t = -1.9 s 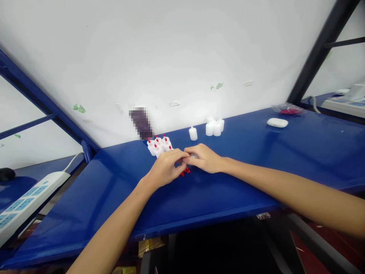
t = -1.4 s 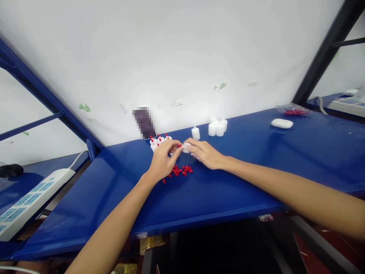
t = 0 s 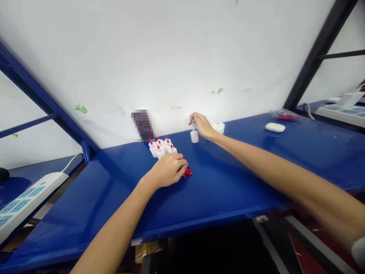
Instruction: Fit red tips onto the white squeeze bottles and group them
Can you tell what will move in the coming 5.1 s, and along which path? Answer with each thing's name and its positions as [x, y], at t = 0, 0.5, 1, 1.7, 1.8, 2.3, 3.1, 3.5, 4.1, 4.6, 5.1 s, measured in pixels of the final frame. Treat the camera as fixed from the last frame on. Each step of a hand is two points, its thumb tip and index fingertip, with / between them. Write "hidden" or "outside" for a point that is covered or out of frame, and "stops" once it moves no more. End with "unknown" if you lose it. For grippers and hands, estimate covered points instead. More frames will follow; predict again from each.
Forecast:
white squeeze bottle: [194, 135] [192, 142] [200, 152] [197, 154] [196, 156] [195, 156] [199, 153] [202, 155] [192, 159] [194, 155] [195, 151]
left hand: [186, 166]/[186, 170] [186, 167]/[185, 168] [190, 174]/[192, 172] [189, 165]/[189, 165] [186, 162]/[185, 162] [184, 162]/[184, 161] [188, 158]/[190, 158] [195, 168]/[190, 166] [188, 158]/[184, 166] [166, 159]/[163, 163] [184, 165]/[176, 172]
right hand: [193, 120]/[191, 122] [190, 134]/[188, 133] [197, 149]/[193, 151] [195, 157]/[191, 157] [194, 159]/[190, 159] [193, 157]/[191, 158] [186, 157]/[196, 162] [192, 146]/[199, 157] [189, 159]/[186, 159] [190, 153]/[188, 157] [193, 144]/[189, 150]

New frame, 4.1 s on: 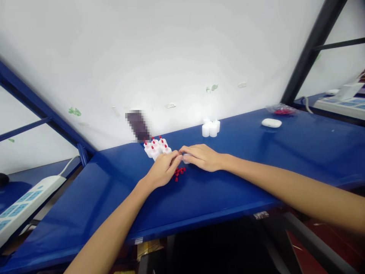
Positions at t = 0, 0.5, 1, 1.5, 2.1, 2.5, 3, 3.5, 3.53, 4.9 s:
white squeeze bottle: [186, 158] [188, 154] [190, 150] [187, 152] [188, 157] [189, 158] [191, 158] [187, 159] [187, 159] [190, 155]
left hand: [182, 157]/[179, 166] [161, 159]/[159, 163] [179, 165]/[171, 172] [181, 169]/[182, 169] [181, 160]/[181, 160] [182, 162]/[182, 161] [184, 163]/[186, 162] [182, 161]/[184, 160] [180, 160]/[181, 159] [162, 148]/[155, 151]
right hand: [184, 158]/[181, 158] [185, 152]/[184, 156] [187, 143]/[184, 149] [185, 149]/[184, 155] [185, 153]/[188, 161] [182, 158]/[186, 163] [185, 162]/[188, 165] [182, 158]/[189, 164] [183, 156]/[190, 163] [185, 157]/[185, 154]

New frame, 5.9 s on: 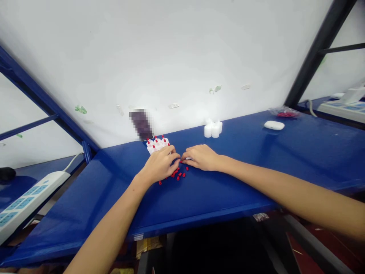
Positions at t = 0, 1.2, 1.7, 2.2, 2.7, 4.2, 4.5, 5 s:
left hand: [179, 160]/[179, 159] [181, 161]/[183, 159] [187, 166]/[189, 164] [158, 146]/[160, 145] [158, 151]/[159, 147] [188, 166]/[184, 166] [186, 160]/[185, 159] [185, 158]/[187, 159]
right hand: [185, 161]/[183, 162] [184, 159]/[185, 163] [189, 162]/[185, 160] [192, 149]/[185, 149] [189, 153]/[184, 150] [190, 153]/[188, 157] [189, 158]/[190, 163] [186, 158]/[190, 164]

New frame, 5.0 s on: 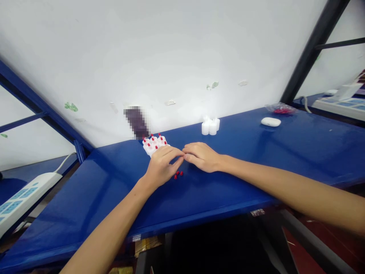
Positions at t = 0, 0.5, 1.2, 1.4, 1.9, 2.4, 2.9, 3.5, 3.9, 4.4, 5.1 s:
white squeeze bottle: [213, 129] [213, 129] [213, 129] [213, 129] [212, 128] [213, 136] [192, 146] [190, 143] [189, 146] [189, 152] hidden
left hand: [182, 157]/[184, 157] [187, 164]/[196, 158] [171, 153]/[175, 152] [171, 152]/[174, 151] [169, 152]/[172, 151] [169, 148]/[170, 147] [178, 163]/[177, 166] [180, 163]/[180, 165] [178, 167]/[175, 168] [183, 165]/[183, 169] [183, 158]/[185, 161]
right hand: [183, 156]/[187, 162] [186, 163]/[187, 168] [215, 115]/[210, 114] [218, 112]/[216, 108] [211, 120]/[209, 115] [215, 125]/[211, 128] [189, 146]/[184, 149] [186, 147]/[182, 146] [187, 150]/[185, 153] [188, 156]/[186, 157] [185, 152]/[191, 159]

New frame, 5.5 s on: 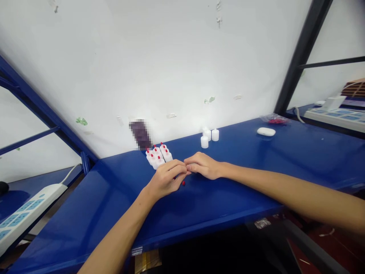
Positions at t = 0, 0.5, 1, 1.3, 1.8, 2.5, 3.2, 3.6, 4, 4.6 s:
white squeeze bottle: hidden [195, 168] [195, 164] [195, 162] [193, 162] [190, 160] [193, 163] [194, 165] [191, 163] [194, 166]
left hand: [188, 173]/[189, 174] [191, 173]/[193, 173] [189, 169]/[192, 168] [166, 158]/[167, 157] [171, 160]/[170, 158] [184, 182]/[183, 182] [189, 170]/[187, 168] [188, 168]/[188, 169] [183, 162]/[183, 162] [166, 161]/[168, 154]
right hand: [186, 168]/[193, 174] [187, 173]/[195, 175] [184, 169]/[190, 173] [187, 155]/[186, 164] [185, 155]/[186, 164] [183, 160]/[192, 166] [186, 163]/[194, 171] [184, 170]/[195, 173] [185, 161]/[186, 168] [185, 159]/[185, 167]

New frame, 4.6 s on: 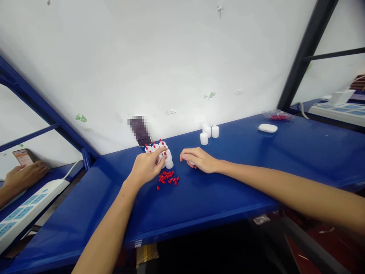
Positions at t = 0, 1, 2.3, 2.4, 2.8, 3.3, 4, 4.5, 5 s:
white squeeze bottle: [192, 163] [193, 164] [196, 152] [195, 153] [194, 157] [192, 157] [196, 157] [192, 158] hidden
left hand: [164, 158]/[166, 150] [183, 158]/[184, 157] [234, 176]/[234, 177] [234, 178]/[234, 178] [223, 179]/[228, 180] [187, 149]/[191, 149] [189, 153]/[192, 151] [184, 153]/[183, 146] [189, 159]/[193, 153]
right hand: [182, 156]/[183, 163] [183, 156]/[190, 169] [192, 143]/[190, 152] [191, 145]/[189, 154] [189, 149]/[190, 160] [188, 149]/[190, 158] [189, 146]/[188, 158] [187, 154]/[185, 157] [189, 155]/[187, 159]

